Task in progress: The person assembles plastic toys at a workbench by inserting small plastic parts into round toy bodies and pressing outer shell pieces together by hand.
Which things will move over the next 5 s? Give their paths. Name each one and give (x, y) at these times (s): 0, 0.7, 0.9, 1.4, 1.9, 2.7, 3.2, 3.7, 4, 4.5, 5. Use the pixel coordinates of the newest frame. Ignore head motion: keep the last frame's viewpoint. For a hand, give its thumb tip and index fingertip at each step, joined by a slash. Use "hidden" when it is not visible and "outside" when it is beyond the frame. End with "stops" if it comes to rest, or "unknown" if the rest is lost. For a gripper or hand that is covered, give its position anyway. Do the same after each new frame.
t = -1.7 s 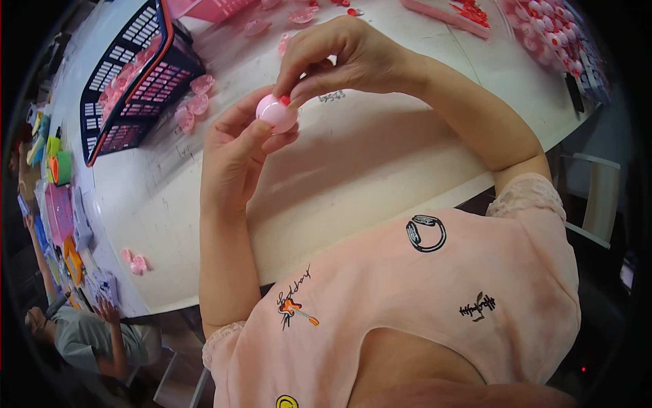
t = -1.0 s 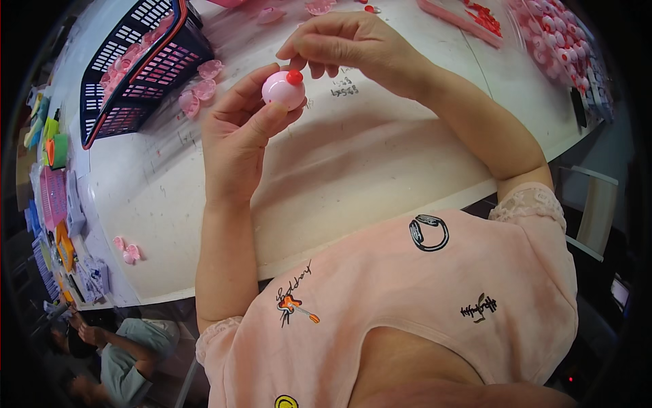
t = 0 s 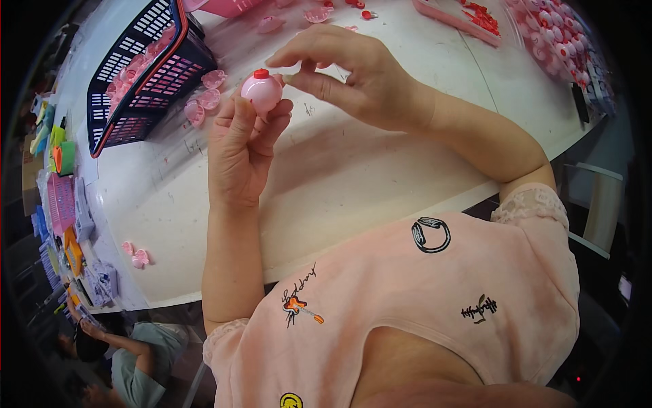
round pink toy body: (261, 93) (238, 88) (233, 93) (231, 98) (272, 86) (247, 82) (254, 95) (263, 97) (265, 98) stops
small red cap: (261, 73) (233, 70) (226, 74) (224, 82) (261, 71) (233, 71) hidden hidden hidden hidden hidden
red plastic stem piece: hidden hidden hidden hidden hidden hidden (289, 74) (287, 86) (288, 93) (291, 91) (295, 88)
left hand: (236, 98)/(262, 80) (213, 99)/(232, 73) (209, 108)/(221, 75) (213, 111)/(226, 77) (259, 92)/(267, 65) (232, 89)/(244, 67) (228, 103)/(249, 79) (236, 103)/(257, 76) (239, 102)/(259, 75) (243, 101)/(266, 79) unknown
right hand: (297, 81)/(282, 64) outside outside (467, 14)/(459, 0) outside (343, 85)/(337, 81) (310, 78)/(299, 69) (309, 90)/(297, 79) (310, 95)/(297, 88) (308, 93)/(295, 84) (310, 89)/(301, 82)

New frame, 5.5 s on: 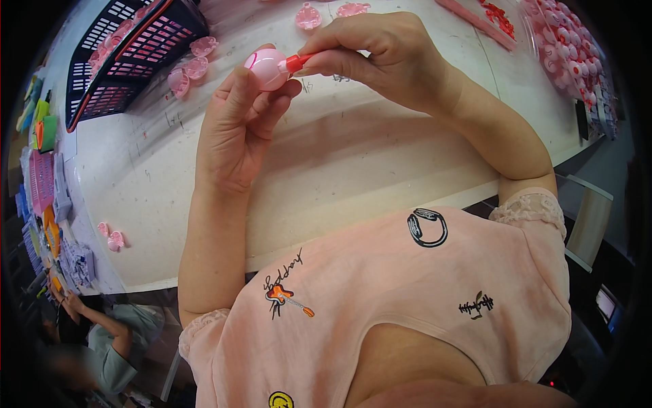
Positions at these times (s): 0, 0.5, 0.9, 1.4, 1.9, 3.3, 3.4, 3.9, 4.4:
round pink toy body: (266, 69) (266, 69) (267, 68) (266, 68) (272, 70) (280, 68) (279, 69) (267, 63) (271, 74)
left hand: (232, 67)/(270, 54) (236, 67)/(271, 53) (241, 68)/(271, 52) (245, 67)/(271, 54) (266, 70)/(273, 50) (262, 64)/(277, 49) (257, 61)/(270, 46) (266, 73)/(258, 37) (275, 82)/(268, 51)
right hand: (312, 68)/(306, 55) (311, 69)/(307, 53) (311, 71)/(306, 58) (312, 71)/(306, 54) (312, 73)/(308, 57) (315, 45)/(342, 80) (316, 44)/(342, 80) (313, 64)/(323, 58) (318, 71)/(329, 67)

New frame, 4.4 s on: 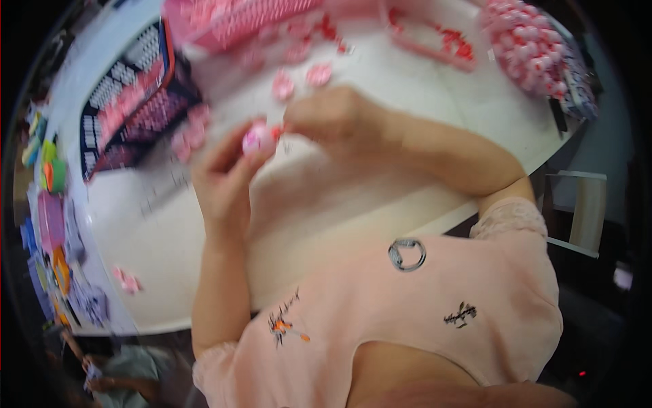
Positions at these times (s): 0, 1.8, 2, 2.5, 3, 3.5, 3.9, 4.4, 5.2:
pink shell half: hidden hidden (197, 120) (263, 142) (260, 130) (260, 130) (256, 139) (267, 145) (261, 132)
pink shell half: hidden hidden hidden hidden hidden hidden hidden (276, 128) (290, 94)
left hand: (262, 148)/(254, 120) (295, 160)/(296, 136) (295, 147)/(294, 120) (251, 140)/(260, 115) (248, 135)/(254, 117) (250, 137)/(255, 117) (247, 142)/(251, 122) (255, 135)/(269, 119) (267, 144)/(258, 115)
right hand: (296, 135)/(305, 131) (200, 158)/(193, 145) (203, 133)/(197, 109) (271, 161)/(255, 131) outside outside (304, 54)/(291, 25) (293, 137)/(281, 122) (300, 85)/(284, 91)

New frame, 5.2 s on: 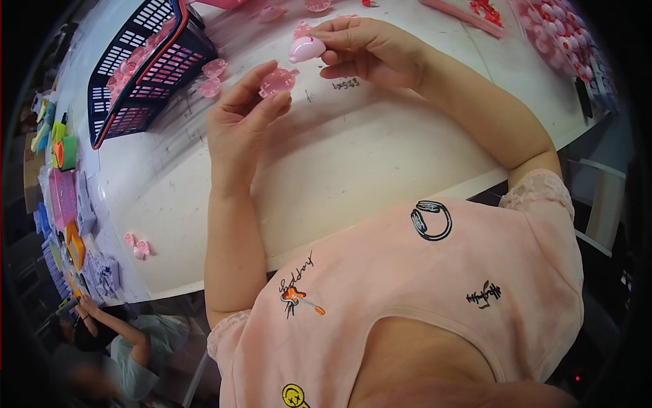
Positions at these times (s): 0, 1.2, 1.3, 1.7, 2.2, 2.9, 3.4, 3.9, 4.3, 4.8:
pink shell half: (277, 83) (328, 96) stops
pink shell half: (307, 48) (289, 81) (292, 78) (302, 78) (303, 83) (299, 84) (307, 74) stops
pink shell half: (210, 88) (210, 88) (210, 88) (205, 90) (246, 79) (294, 106) stops
pink shell half: (215, 68) (215, 68) (215, 68) (215, 68) (215, 68) (214, 74) (223, 78) (230, 79) stops
left hand: (283, 93)/(274, 66) (247, 83)/(223, 52) (211, 83)/(191, 60) (210, 89)/(201, 84) (237, 81)/(248, 74) (219, 77)/(213, 70) (214, 77)/(220, 75) (113, 80)/(109, 73) (123, 86)/(124, 77) (125, 71)/(123, 72)
right hand: (317, 34)/(301, 41) (299, 90)/(306, 91) (306, 84)/(314, 82) (317, 76)/(320, 72) (315, 82)/(323, 79) (303, 92)/(304, 82) (521, 346)/(490, 372) (410, 301)/(383, 300) (353, 249)/(341, 245) (345, 229)/(329, 225)

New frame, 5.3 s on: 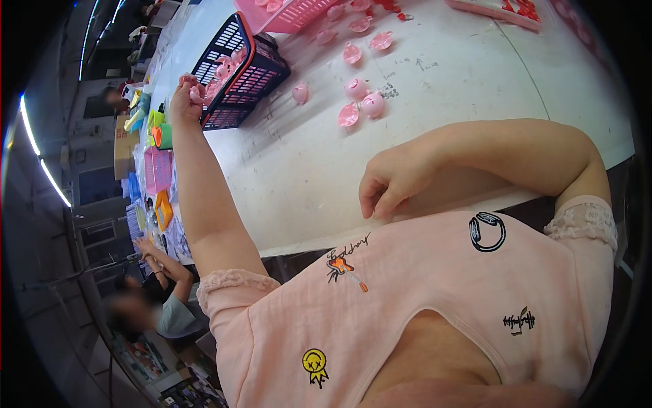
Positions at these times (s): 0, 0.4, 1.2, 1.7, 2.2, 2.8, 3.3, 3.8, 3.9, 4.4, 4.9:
pink shell half: (357, 88) (357, 88) (357, 88) (357, 88) (357, 88) (357, 88) (364, 81) (330, 120) (327, 140) (331, 168) (334, 172)
handful of pink shell halves: (196, 94) (248, 121) (278, 141) stops
pink shell half: hidden hidden hidden (305, 185) (336, 159) (310, 167) (330, 168) (324, 168) (321, 165) (319, 172) (321, 174)
left hand: (185, 78)/(186, 75) (242, 110)/(247, 100) (285, 169)/(270, 158) (313, 186)/(275, 159) (343, 175)/(324, 141) (305, 173)/(298, 149) (325, 176)/(318, 150) (322, 173)/(313, 146) (318, 172)/(308, 146) (325, 182)/(313, 152) (332, 187)/(316, 153)
right hand: (381, 215)/(376, 216) (383, 212)/(378, 214) (391, 214)/(388, 214) (345, 182)/(345, 179) (350, 162)/(348, 152) (367, 76)/(364, 70) (360, 87)/(367, 69) (329, 119)/(329, 112) (326, 141)/(326, 132) (334, 168)/(334, 165) (335, 172)/(337, 168)

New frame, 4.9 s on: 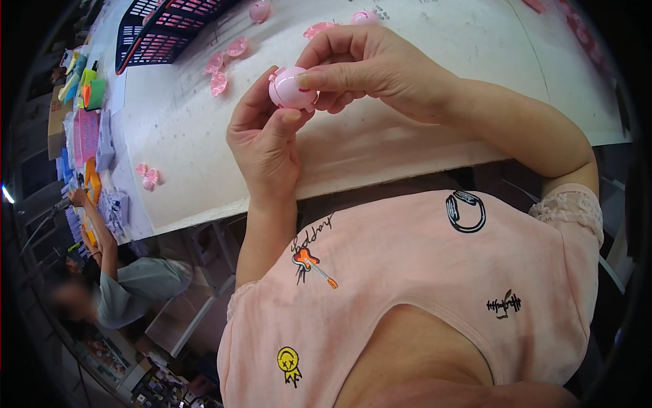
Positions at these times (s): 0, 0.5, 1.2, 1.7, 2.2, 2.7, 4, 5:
pink shell half: (296, 87) (299, 93) (302, 94) (308, 97) (308, 92) (296, 77) (281, 73) (284, 71)
pink shell half: (277, 92) (278, 99) (279, 101) (289, 103) (295, 100) (281, 78) (292, 82) (291, 83)
pink shell half with magenta spot: hidden hidden hidden hidden hidden hidden outside (303, 51)
left hand: (292, 106)/(272, 68) (291, 118)/(273, 72) (282, 119)/(281, 68) (301, 124)/(290, 72) (314, 113)/(299, 73) (311, 95)/(279, 61) (284, 81)/(279, 48) (283, 84)/(276, 44)
right hand: (304, 77)/(301, 81) (310, 91)/(299, 86) (313, 94)/(302, 83) (320, 95)/(308, 84) (320, 91)/(314, 87) (304, 80)/(307, 75) outside (315, 53)/(302, 45)

